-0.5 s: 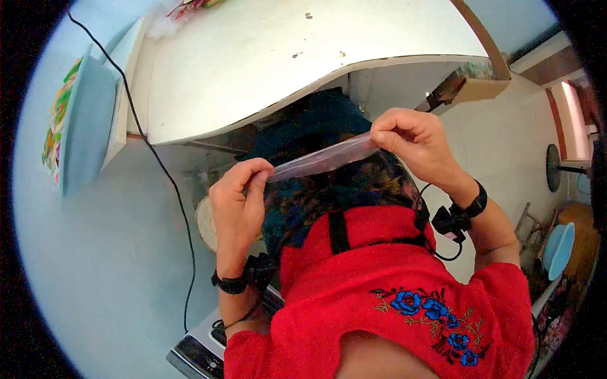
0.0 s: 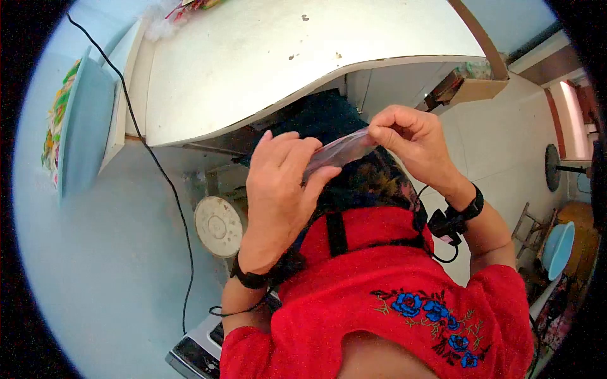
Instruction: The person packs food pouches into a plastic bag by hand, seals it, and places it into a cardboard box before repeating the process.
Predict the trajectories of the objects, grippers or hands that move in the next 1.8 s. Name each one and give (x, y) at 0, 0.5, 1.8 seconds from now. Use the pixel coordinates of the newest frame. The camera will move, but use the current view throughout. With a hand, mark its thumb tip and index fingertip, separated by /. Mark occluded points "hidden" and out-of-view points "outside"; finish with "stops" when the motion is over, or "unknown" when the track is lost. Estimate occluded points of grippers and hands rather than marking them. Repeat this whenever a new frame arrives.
clear plastic zip bag: (338, 153) (347, 151) (316, 167)
left hand: (328, 167)/(318, 144) (322, 158)/(322, 154) (279, 177)/(273, 176)
right hand: (373, 131)/(371, 135) (369, 141)/(369, 134) (356, 155)/(360, 152)

